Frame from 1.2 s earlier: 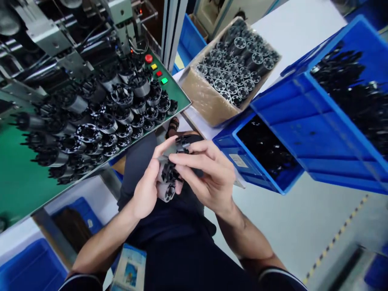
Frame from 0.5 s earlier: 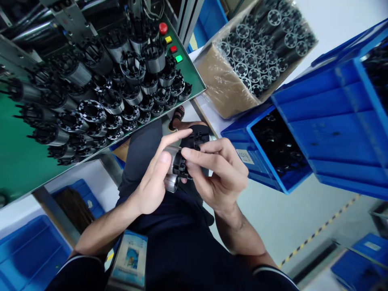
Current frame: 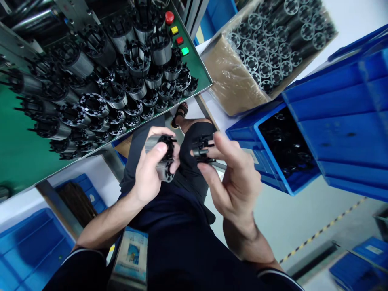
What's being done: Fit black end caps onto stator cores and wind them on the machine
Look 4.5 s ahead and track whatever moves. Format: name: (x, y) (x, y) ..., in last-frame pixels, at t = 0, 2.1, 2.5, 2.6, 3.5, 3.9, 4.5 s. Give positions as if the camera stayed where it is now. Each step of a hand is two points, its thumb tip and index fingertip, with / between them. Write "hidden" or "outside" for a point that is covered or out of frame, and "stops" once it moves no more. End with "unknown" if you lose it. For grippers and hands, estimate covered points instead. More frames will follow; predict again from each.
pair of steel stator cores: (160, 158) (176, 172) (172, 168) (172, 169) (176, 171) (194, 173) (180, 171)
pair of black toothed end caps: hidden hidden hidden hidden hidden (275, 162) (200, 178)
left hand: (167, 139)/(174, 137) (176, 160)/(184, 161) (170, 156)/(179, 156) (170, 155)/(179, 156) (180, 152)/(183, 157) (195, 152)/(200, 159) (179, 158)/(197, 153)
right hand: (196, 166)/(208, 135) (278, 137)/(267, 126) (273, 139)/(265, 132) (280, 141)/(271, 130) (278, 152)/(271, 142) (267, 159)/(275, 152) (183, 183)/(195, 158)

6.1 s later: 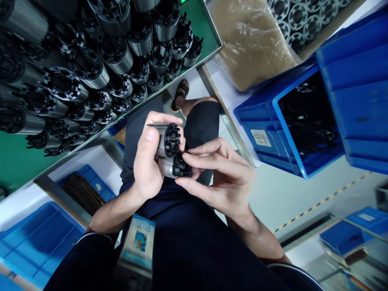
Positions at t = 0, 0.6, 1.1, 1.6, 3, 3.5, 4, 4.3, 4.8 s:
pair of steel stator cores: (164, 151) (163, 155) (160, 160) (166, 161) hidden hidden hidden hidden hidden
pair of black toothed end caps: (177, 154) (173, 156) (170, 161) (154, 158) hidden hidden hidden hidden hidden
left hand: (151, 119)/(179, 129) (150, 121)/(178, 129) (140, 127)/(171, 127) (187, 165)/(180, 148) unknown
right hand: (175, 180)/(183, 154) (168, 185)/(176, 161) (165, 187)/(179, 157) (185, 187)/(172, 97) unknown

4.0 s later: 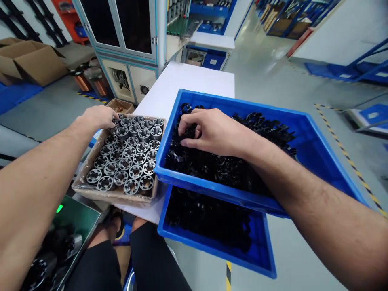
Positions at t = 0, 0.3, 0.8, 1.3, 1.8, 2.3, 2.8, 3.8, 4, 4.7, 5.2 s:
pair of steel stator cores: hidden (98, 109) (73, 237) outside hidden hidden hidden hidden hidden hidden outside
pair of black long-pronged end caps: hidden (190, 130) (212, 136) outside hidden hidden hidden hidden hidden hidden outside
left hand: (131, 121)/(117, 118) (104, 114)/(96, 110) unknown
right hand: (183, 141)/(182, 136) (185, 142)/(190, 136) (193, 145)/(208, 134) outside/(169, 273) unknown

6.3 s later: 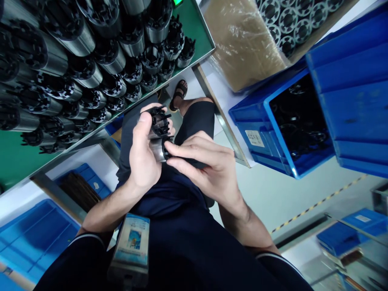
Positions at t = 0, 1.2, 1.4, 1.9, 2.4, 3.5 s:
pair of steel stator cores: (156, 137) (170, 154) (167, 151) (165, 154) (201, 159) (182, 161)
pair of black long-pronged end caps: (163, 134) hidden hidden hidden hidden (170, 159)
pair of black toothed end caps: hidden hidden hidden (305, 129) (280, 149) (202, 186)
left hand: (144, 107)/(162, 112) (170, 136)/(177, 140) (167, 131)/(174, 137) (163, 135)/(174, 139) (188, 129)/(205, 137) (191, 191)/(202, 145)
right hand: (168, 163)/(159, 150) (293, 127)/(281, 110) (292, 126)/(279, 116) (300, 127)/(294, 125) (264, 147)/(272, 154) (180, 190)/(193, 184)

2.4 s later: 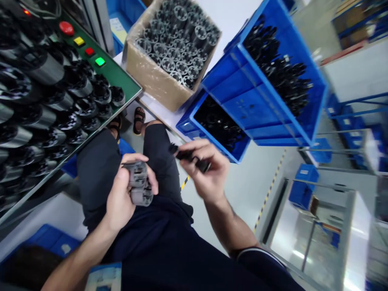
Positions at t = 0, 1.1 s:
pair of steel stator cores: (140, 184) (118, 194)
pair of black toothed end caps: (191, 158) (141, 210)
left hand: (118, 165)/(143, 163) (124, 220)/(136, 173)
right hand: (181, 160)/(189, 162) (127, 221)/(129, 212)

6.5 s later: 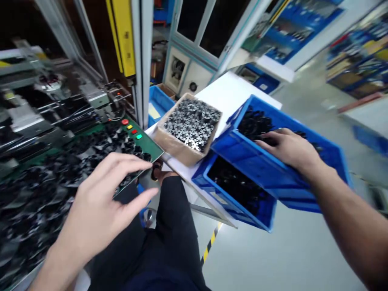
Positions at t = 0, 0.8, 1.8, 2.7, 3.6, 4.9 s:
pair of steel stator cores: hidden hidden (154, 241) (140, 265) (119, 250) (146, 230)
pair of black long-pronged end caps: hidden (285, 127) (164, 216) (155, 235) (128, 244) (149, 229)
left hand: (149, 186)/(152, 167) (195, 113)/(193, 105) (150, 207)/(162, 211) (140, 232)/(160, 219) (112, 219)/(130, 217) (142, 199)/(155, 209)
right hand: (257, 139)/(261, 140) (276, 132)/(277, 120) (166, 216)/(161, 219) (158, 234)/(146, 239) (138, 276)/(132, 253) (151, 256)/(148, 240)

